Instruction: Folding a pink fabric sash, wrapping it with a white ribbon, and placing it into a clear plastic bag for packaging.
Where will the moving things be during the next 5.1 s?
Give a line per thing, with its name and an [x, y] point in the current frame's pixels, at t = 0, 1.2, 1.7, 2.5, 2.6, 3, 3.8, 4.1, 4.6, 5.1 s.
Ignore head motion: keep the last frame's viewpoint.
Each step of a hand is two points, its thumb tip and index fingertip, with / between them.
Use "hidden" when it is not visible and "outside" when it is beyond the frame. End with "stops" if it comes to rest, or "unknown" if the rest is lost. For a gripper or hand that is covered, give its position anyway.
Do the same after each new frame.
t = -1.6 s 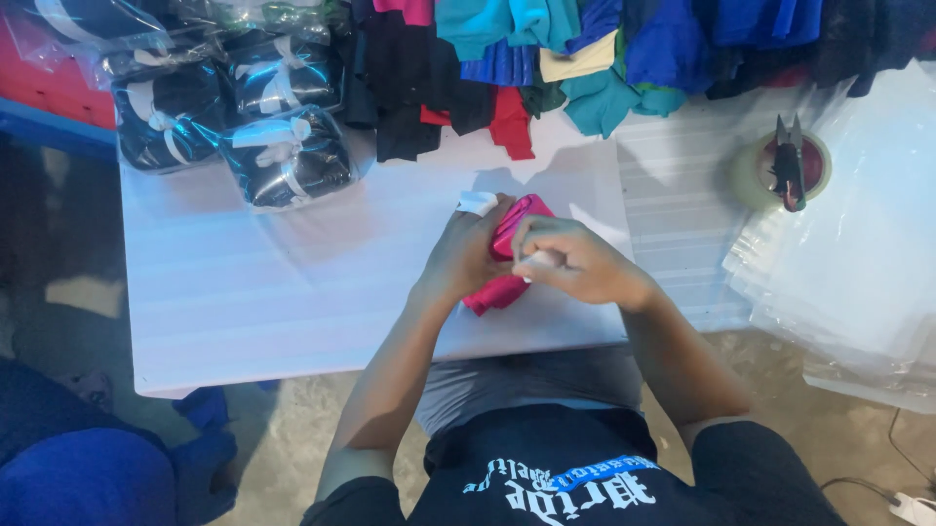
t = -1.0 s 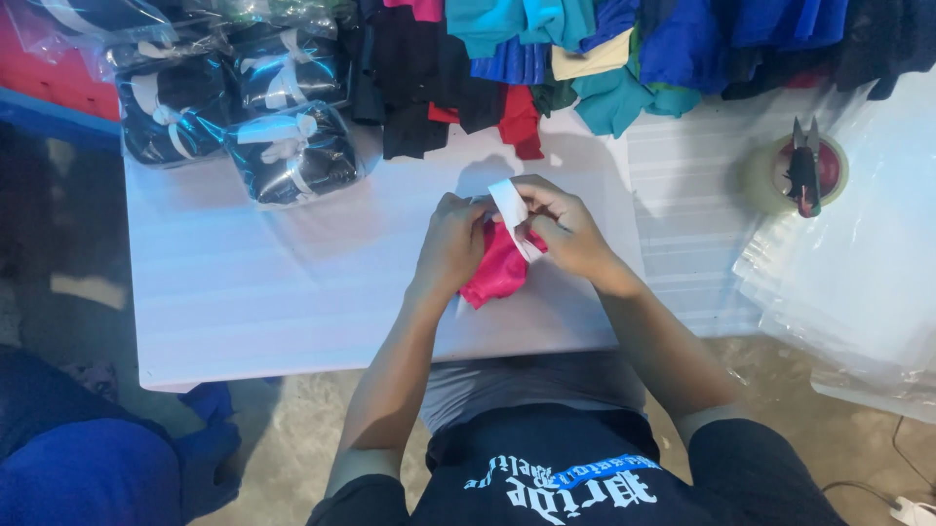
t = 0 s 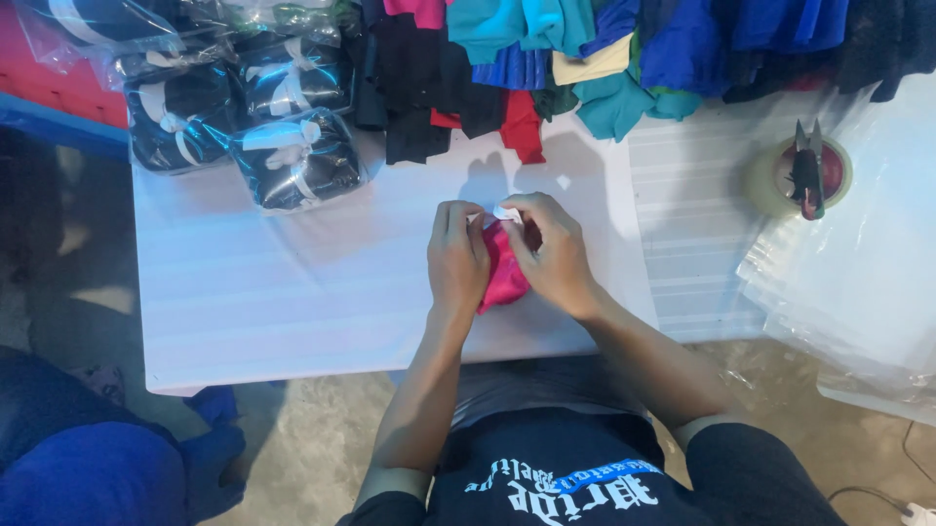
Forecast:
folded pink fabric sash: [500, 260] [502, 251] [499, 248] [498, 253] [498, 250] [497, 251] [491, 249] [489, 248] stops
white ribbon: [503, 215] [496, 226] [501, 228] [499, 227] [500, 226] [493, 226] [476, 219] stops
left hand: [478, 213]/[483, 213] [497, 222]/[502, 215] [478, 213]/[478, 208] [490, 223]/[479, 218] [491, 219]/[483, 213] [499, 215]/[493, 194] [482, 216]/[476, 193] [469, 222]/[481, 200] [453, 200]/[456, 203] [446, 195]/[438, 194]
right hand: [506, 221]/[501, 199] [492, 229]/[481, 212] [498, 203]/[492, 220] [489, 202]/[486, 209] [488, 204]/[484, 205] [489, 223]/[489, 223] [485, 223]/[478, 223] [487, 224]/[479, 222] [487, 228]/[490, 227] [494, 231]/[502, 229]

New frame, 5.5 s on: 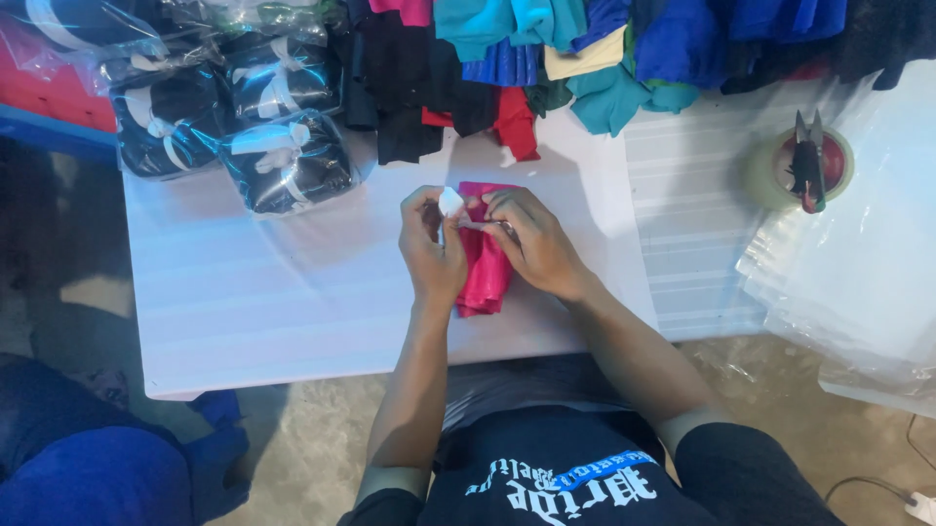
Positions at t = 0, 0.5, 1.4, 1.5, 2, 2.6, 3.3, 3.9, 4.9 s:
white ribbon: [465, 221] [468, 232] [495, 234] [486, 233] [475, 234] [467, 223] [473, 238] [465, 231] [473, 236]
left hand: [452, 202]/[441, 191] [441, 204]/[422, 196] [481, 237]/[486, 226] [478, 237]/[452, 208] [465, 233]/[468, 228] [467, 222]/[467, 222] [467, 222]/[470, 224] [455, 216]/[455, 215] [437, 214]/[442, 220]
right hand: [482, 224]/[492, 224] [493, 226]/[513, 234] [498, 209]/[481, 226] [491, 227]/[475, 226] [481, 238]/[489, 226] [474, 233]/[469, 214] [464, 256]/[479, 238] [468, 237]/[468, 231] [497, 256]/[505, 256]

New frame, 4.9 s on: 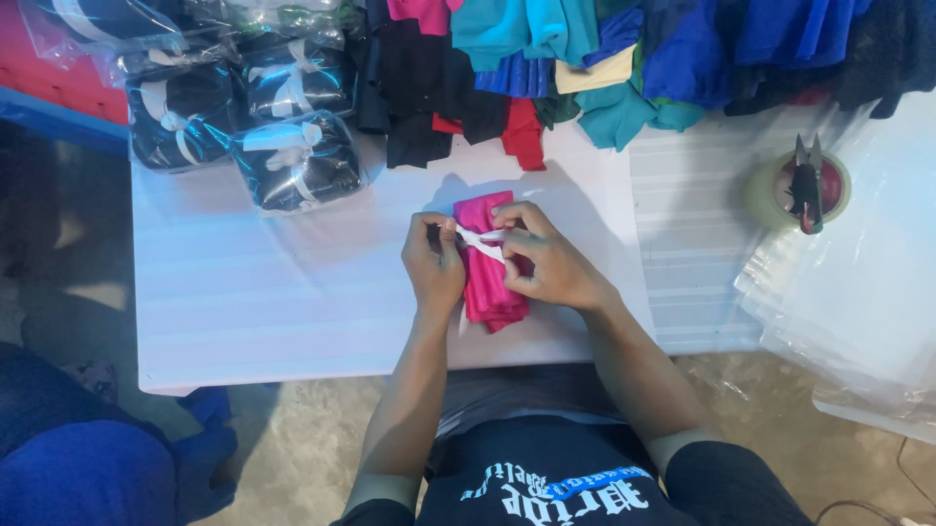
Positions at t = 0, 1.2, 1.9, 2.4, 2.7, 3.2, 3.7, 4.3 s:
folded pink fabric sash: [490, 262] [498, 264] [505, 282] [506, 271] [525, 250] [513, 245] [507, 243] [554, 237]
white ribbon: [480, 241] [498, 270] [504, 289] [496, 279] [517, 255] [492, 253] [489, 249] [547, 271]
left hand: [446, 218]/[450, 224] [475, 245]/[460, 212] [457, 264]/[467, 259] [453, 253]/[459, 250] [489, 265]/[459, 216] [483, 275]/[474, 241] [485, 258]/[473, 214] [533, 260]/[524, 221]
right hand: [503, 262]/[511, 262] [494, 276]/[505, 221] [530, 247]/[532, 272] [540, 235]/[538, 235] [566, 215]/[567, 209] [571, 252]/[569, 239] [522, 244]/[517, 195] [534, 294]/[544, 240]

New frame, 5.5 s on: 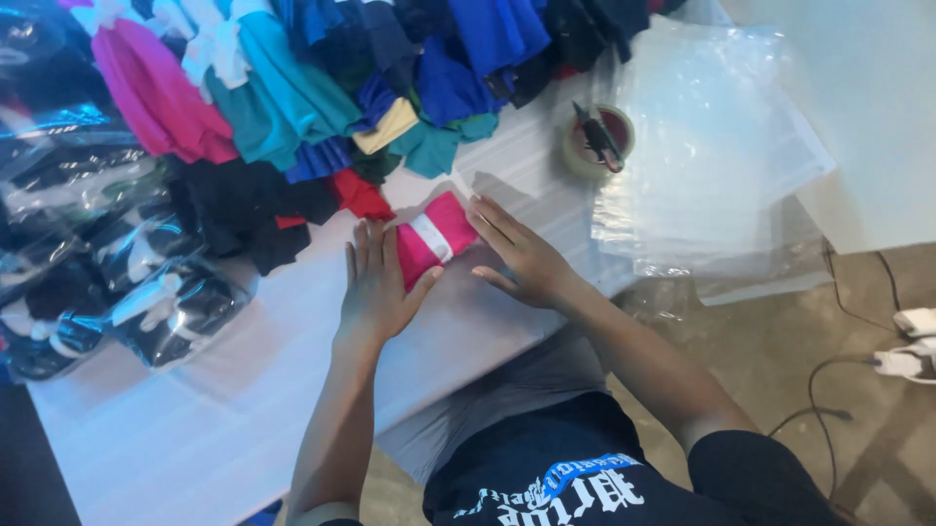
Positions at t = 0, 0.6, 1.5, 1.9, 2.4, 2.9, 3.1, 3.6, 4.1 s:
clear plastic bag: hidden [722, 152] [711, 144] [818, 122] [739, 165] [523, 174] [392, 240] [288, 446] [317, 351]
left hand: [440, 274]/[394, 228] [648, 291]/[681, 217] [662, 256]/[665, 202] [772, 249]/[794, 192] [724, 201]/[736, 199] [547, 324]/[549, 265] [423, 353]/[435, 333] [294, 522]/[301, 523] [343, 352]/[340, 364]
right hand: [470, 270]/[464, 214] [666, 307]/[690, 216] [803, 188]/[759, 170] [903, 156]/[859, 108] [750, 227]/[781, 180] [583, 269]/[548, 258] [464, 305]/[426, 307] [307, 420]/[283, 436] [384, 370]/[375, 342]

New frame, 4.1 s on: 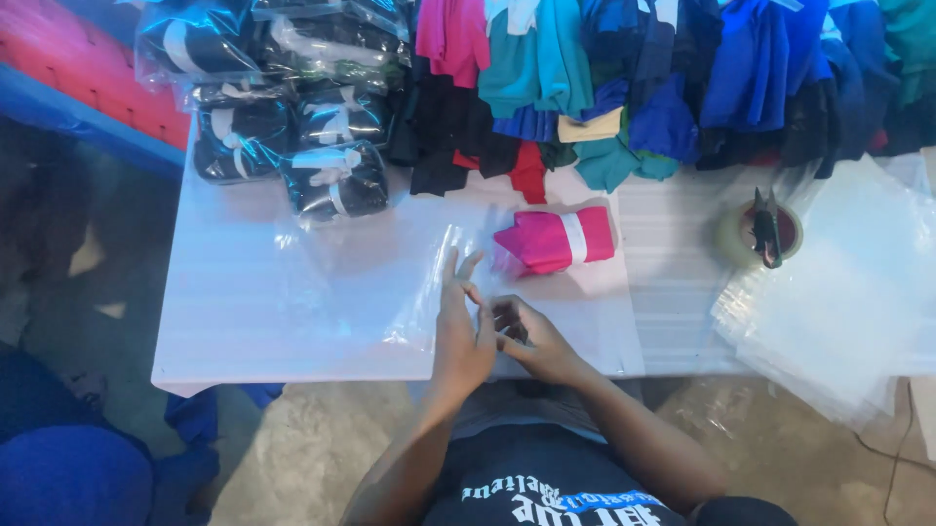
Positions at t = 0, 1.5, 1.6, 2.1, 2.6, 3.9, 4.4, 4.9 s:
clear plastic bag: [439, 289] [462, 261] [471, 257] [505, 273] [477, 296] [433, 292] [412, 287] [420, 298]
left hand: [480, 300]/[481, 308] [565, 333]/[572, 329] [585, 345]/[587, 341] [624, 410]/[621, 383] [393, 290]/[411, 233] [332, 340]/[363, 279] [330, 351]/[359, 282] [327, 333]/[360, 245]
right hand: [487, 334]/[482, 308] [527, 322]/[527, 319] [521, 316]/[521, 304] [473, 295]/[465, 248] [446, 326]/[441, 247] [425, 347]/[398, 286] [418, 355]/[379, 286] [358, 314]/[398, 244]

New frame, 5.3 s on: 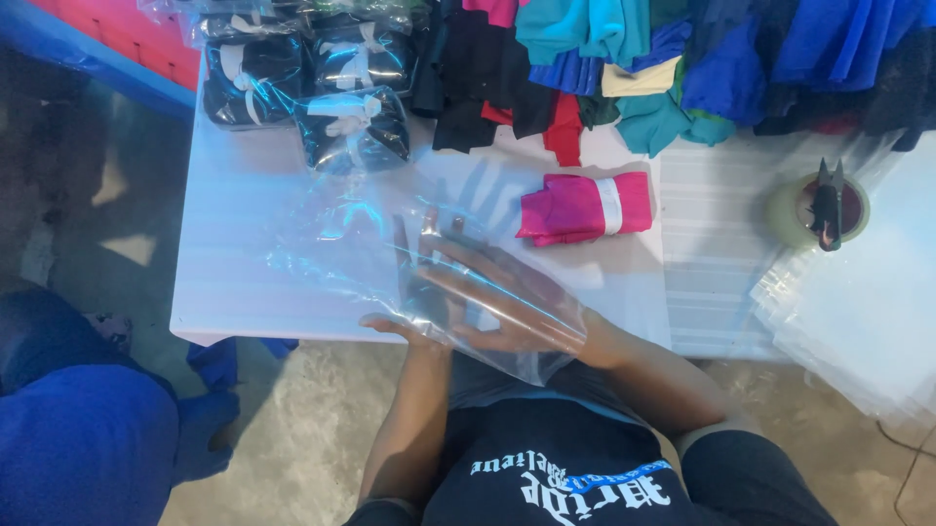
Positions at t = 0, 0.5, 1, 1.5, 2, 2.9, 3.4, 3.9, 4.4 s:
folded pink fabric sash: [585, 207] [585, 207] [591, 229] [603, 248] [597, 279] [519, 281] [505, 260] [503, 242] [490, 241]
white ribbon: [610, 205] [610, 205] [602, 252] [595, 263] [607, 275] [518, 266] [510, 236] [512, 214] [514, 214]
clear plastic bag: [427, 263] [378, 230] [393, 204] [411, 200] [414, 199] [458, 210] [505, 238] [529, 257] [530, 277]
left hand: [336, 305]/[374, 206] [330, 278]/[366, 189] [327, 260]/[355, 177] [349, 245]/[373, 178] [346, 245]/[380, 174] [371, 259]/[425, 180] [443, 281]/[482, 219] [488, 298]/[513, 251] [498, 298]/[511, 266]
right hand: [448, 331]/[418, 275] [575, 268]/[554, 256] [592, 214]/[596, 169] [629, 262]/[593, 252] [594, 296]/[607, 254] [564, 306]/[546, 269] [532, 280]/[532, 223] [526, 265]/[541, 225] [517, 261]/[511, 252]

